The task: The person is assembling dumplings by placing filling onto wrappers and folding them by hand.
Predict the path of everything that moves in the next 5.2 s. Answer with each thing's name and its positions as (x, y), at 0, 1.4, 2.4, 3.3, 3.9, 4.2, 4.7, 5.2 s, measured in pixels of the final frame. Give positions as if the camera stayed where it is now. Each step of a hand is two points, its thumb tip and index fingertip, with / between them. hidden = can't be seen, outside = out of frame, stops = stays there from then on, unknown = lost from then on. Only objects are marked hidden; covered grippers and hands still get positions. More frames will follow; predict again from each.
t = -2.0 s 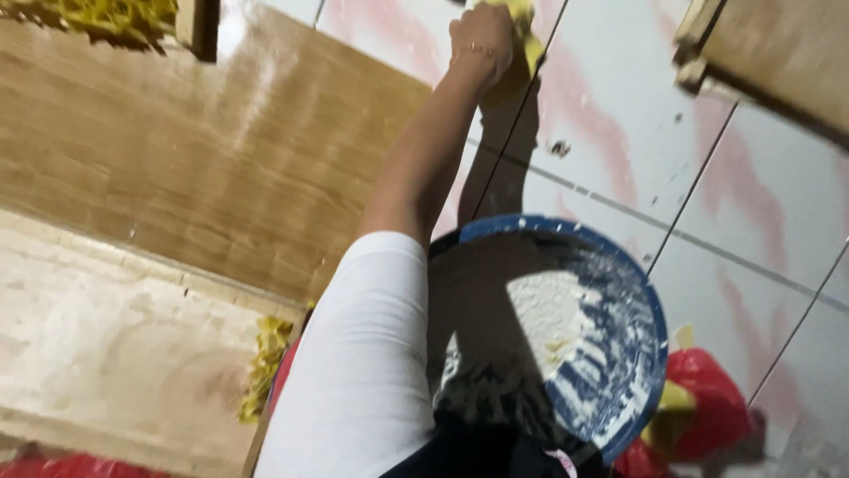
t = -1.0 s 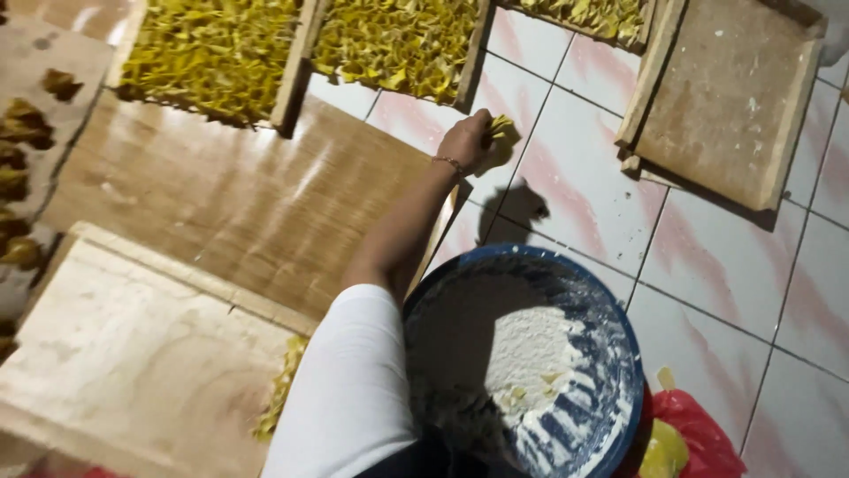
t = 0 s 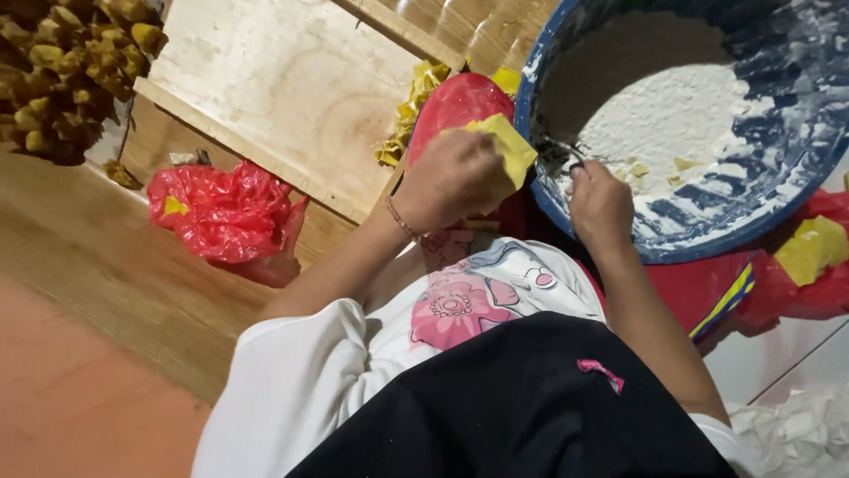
metal fork: (568, 150) (629, 165) (582, 155) (603, 159) (608, 160) (627, 132) (626, 143) (547, 148)
stack of yellow wrappers: (504, 149) (452, 153) stops
yellow dumpling wrapper: hidden (480, 131) (534, 125) (566, 167) (561, 181) (445, 153) (386, 159) hidden
left hand: (500, 198)/(494, 164) (463, 125)/(473, 126) (513, 100)/(527, 113) (560, 160)/(569, 149) (554, 193)/(580, 166) (453, 158)/(454, 149) (378, 167)/(379, 178) (444, 144)/(448, 132)
right hand: (579, 170)/(575, 178) (642, 179)/(643, 182) (608, 178)/(605, 164) (580, 164)/(598, 147) (585, 161)/(597, 151) (598, 149)/(598, 146) (602, 152)/(597, 149) (528, 168)/(543, 144)

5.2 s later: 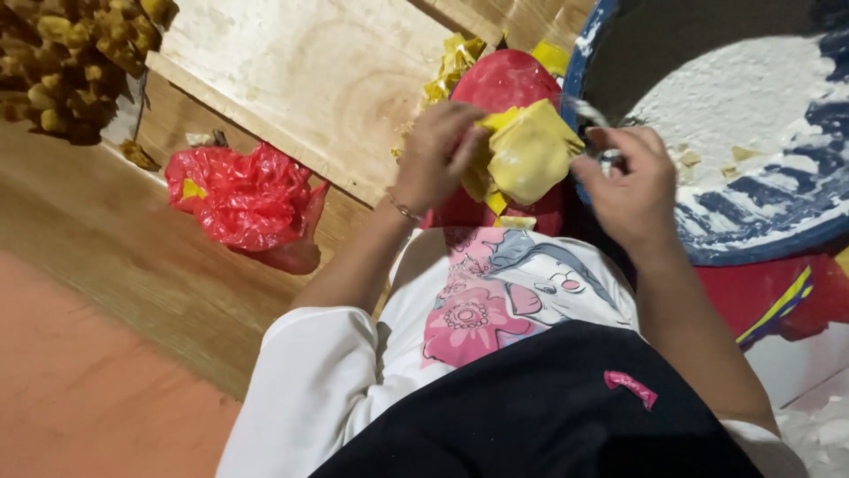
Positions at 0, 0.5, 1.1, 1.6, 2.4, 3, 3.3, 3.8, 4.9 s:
metal fork: (600, 139) (583, 160) (590, 168) (669, 160) (653, 157) (650, 141) (642, 146) (647, 160) (718, 149)
stack of yellow wrappers: (527, 153) (524, 183) (521, 169) (553, 187) (540, 197) stops
yellow dumpling wrapper: hidden hidden hidden hidden (561, 171) (541, 109) (616, 128) (605, 123) (645, 149)
left hand: (482, 133)/(487, 120) (495, 159)/(492, 122) (502, 158)/(497, 129) (539, 218)/(543, 201) (536, 179)/(540, 175) (522, 113)/(536, 94) (592, 98)/(603, 110) (572, 118)/(584, 137) (620, 172)/(634, 135)
right hand: (576, 161)/(595, 135) (549, 193)/(571, 156) (555, 202)/(582, 160) (686, 185)/(683, 171) (667, 169)/(657, 165) (674, 160)/(668, 145) (652, 168)/(656, 153) (670, 182)/(664, 174) (667, 150)/(678, 155)

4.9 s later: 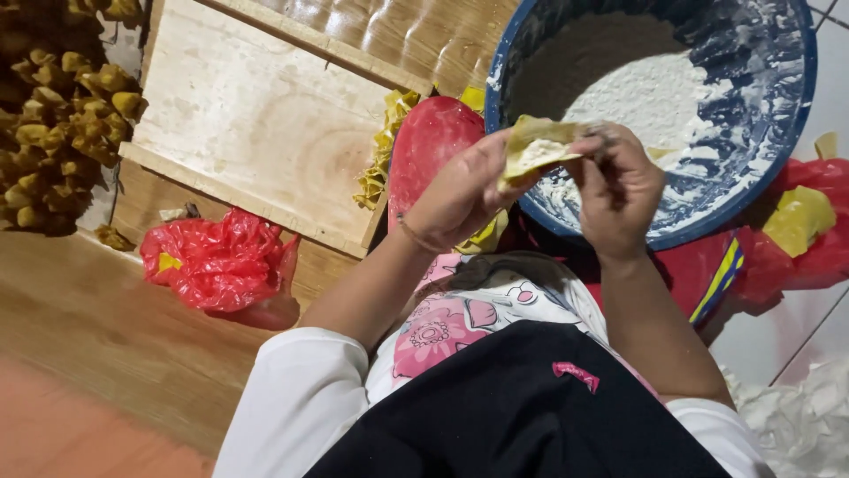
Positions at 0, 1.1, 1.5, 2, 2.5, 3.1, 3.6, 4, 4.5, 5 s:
metal fork: (600, 139) (567, 142) (563, 140) (585, 144) (610, 141) (564, 190) (533, 200) (509, 202) (509, 213) (509, 212)
yellow dumpling wrapper: (541, 149) (484, 178) (353, 203) (370, 191) hidden hidden hidden hidden hidden hidden
left hand: (518, 167)/(528, 138) (491, 183)/(501, 173) (348, 207)/(352, 214) (365, 203)/(363, 211) (447, 179)/(447, 177) (460, 210)/(460, 199) (459, 193)/(458, 185) (475, 228)/(470, 220) stops
right hand: (562, 148)/(571, 150) (534, 163)/(563, 138) (531, 148)/(553, 130) (550, 156)/(572, 140) (597, 164)/(600, 155) (546, 210)/(547, 210) (510, 217)/(518, 211) (503, 218)/(506, 213) (489, 233)/(490, 215) (483, 230)/(488, 214)

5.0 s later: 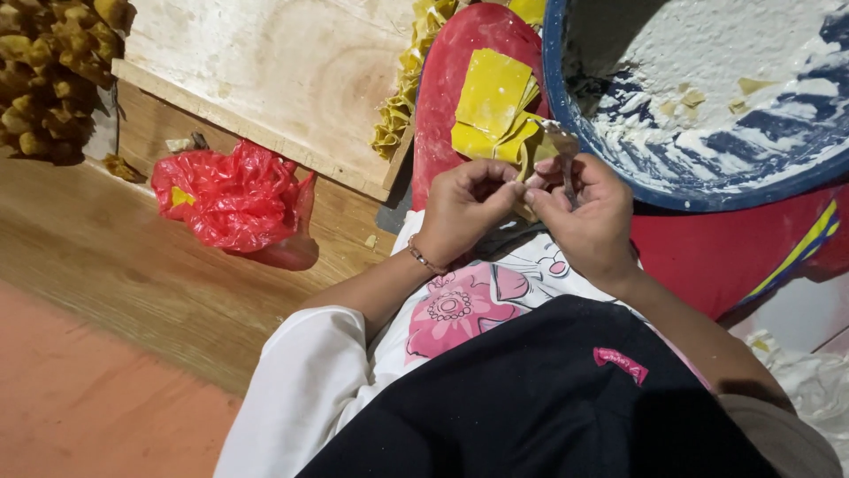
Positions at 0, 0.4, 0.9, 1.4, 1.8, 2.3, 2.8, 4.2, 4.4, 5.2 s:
metal fork: (566, 166) (553, 170) (567, 152) (602, 149) (648, 147) (676, 81) (639, 85) (610, 112) (646, 100) (704, 87)
yellow dumpling wrapper: (524, 190) (526, 176) (533, 182) (546, 169) (588, 179) (488, 132) (507, 115) (554, 103) (545, 100) (599, 99)
left hand: (522, 182)/(521, 172) (516, 176)/(519, 169) (517, 188)/(516, 184) (469, 183)/(471, 187) (501, 177)/(502, 142) (479, 131)/(483, 111) (472, 105)/(486, 105) (536, 77)/(543, 110) (528, 83)/(545, 106) (588, 154)/(611, 58)
right hand: (531, 187)/(540, 167) (519, 187)/(527, 179) (542, 173)/(541, 172) (565, 173)/(577, 160) (601, 179)/(609, 165) (700, 100)/(690, 99) (657, 102)/(650, 97) (642, 123)/(631, 110) (685, 112)/(665, 92) (655, 87)/(655, 82)

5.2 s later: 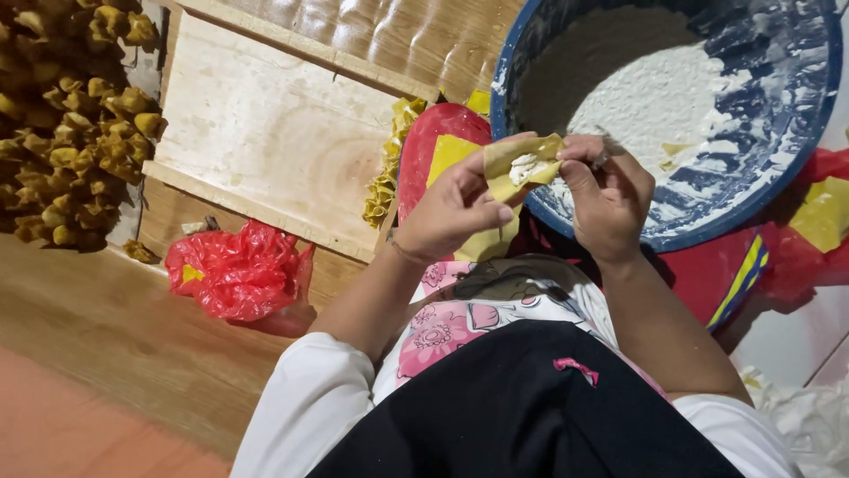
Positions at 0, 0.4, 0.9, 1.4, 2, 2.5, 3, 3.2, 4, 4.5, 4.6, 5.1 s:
metal fork: (600, 153) (582, 161) (577, 152) (597, 151) (579, 159) (569, 166) (520, 174) (535, 161) (571, 137) (570, 160) (584, 168) (559, 174)
yellow dumpling wrapper: (523, 166) (525, 175) (518, 191) (350, 208) (372, 210) hidden hidden hidden hidden hidden hidden hidden
yellow dumpling wrapper: hidden hidden hidden (461, 158) (461, 158) (461, 158) (457, 158) (459, 158) (455, 186) (461, 181) (457, 180) (476, 177)
left hand: (519, 206)/(526, 138) (518, 174)/(520, 160) (520, 195)/(534, 171) (349, 210)/(351, 208) (369, 220)/(373, 227) (467, 188)/(461, 181) (456, 181)/(459, 182) (459, 182)/(463, 184) (442, 176)/(452, 166) (449, 170)/(451, 167) (443, 169)/(447, 166) (464, 161)/(461, 169)
right hand: (565, 155)/(566, 151) (528, 169)/(537, 163) (535, 173)/(555, 149) (554, 161)/(572, 150) (549, 167)/(553, 159) (574, 183)/(559, 181) (526, 191)/(516, 190) (527, 185)/(518, 179) (600, 167)/(589, 153) (587, 173)/(581, 176) (603, 182)/(601, 185) (567, 177)/(562, 180)

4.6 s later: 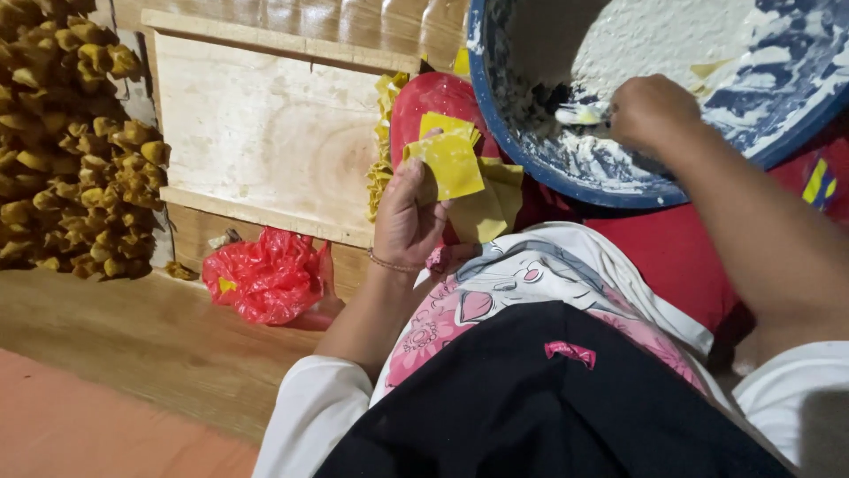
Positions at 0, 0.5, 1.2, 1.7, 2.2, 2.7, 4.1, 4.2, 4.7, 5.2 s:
metal fork: (597, 118) (571, 128) (518, 138) (542, 126) (549, 137) (558, 127) (586, 116) (592, 112) (588, 115) (649, 111)
yellow dumpling wrapper: (446, 166) (461, 164) (481, 125) (496, 141) (512, 149) (512, 161) (374, 220) (366, 225) hidden hidden
yellow dumpling wrapper: hidden hidden hidden hidden hidden hidden (446, 143) (446, 143) (446, 135) (416, 144)
left hand: (422, 162)/(426, 158) (438, 154)/(435, 164) (439, 119)/(463, 112) (454, 124)/(480, 119) (498, 157)/(501, 146) (510, 173)/(514, 142) (371, 229)/(371, 226) (352, 224)/(354, 221) (453, 174)/(445, 168) (392, 150)/(396, 149)
right hand: (621, 131)/(620, 134) (580, 131)/(575, 135) (541, 148)/(532, 139) (533, 141)/(538, 130) (516, 152)/(527, 128) (519, 150)/(537, 111) (558, 123)/(562, 105) (566, 120)/(571, 102) (585, 135)/(569, 126) (672, 123)/(669, 131)

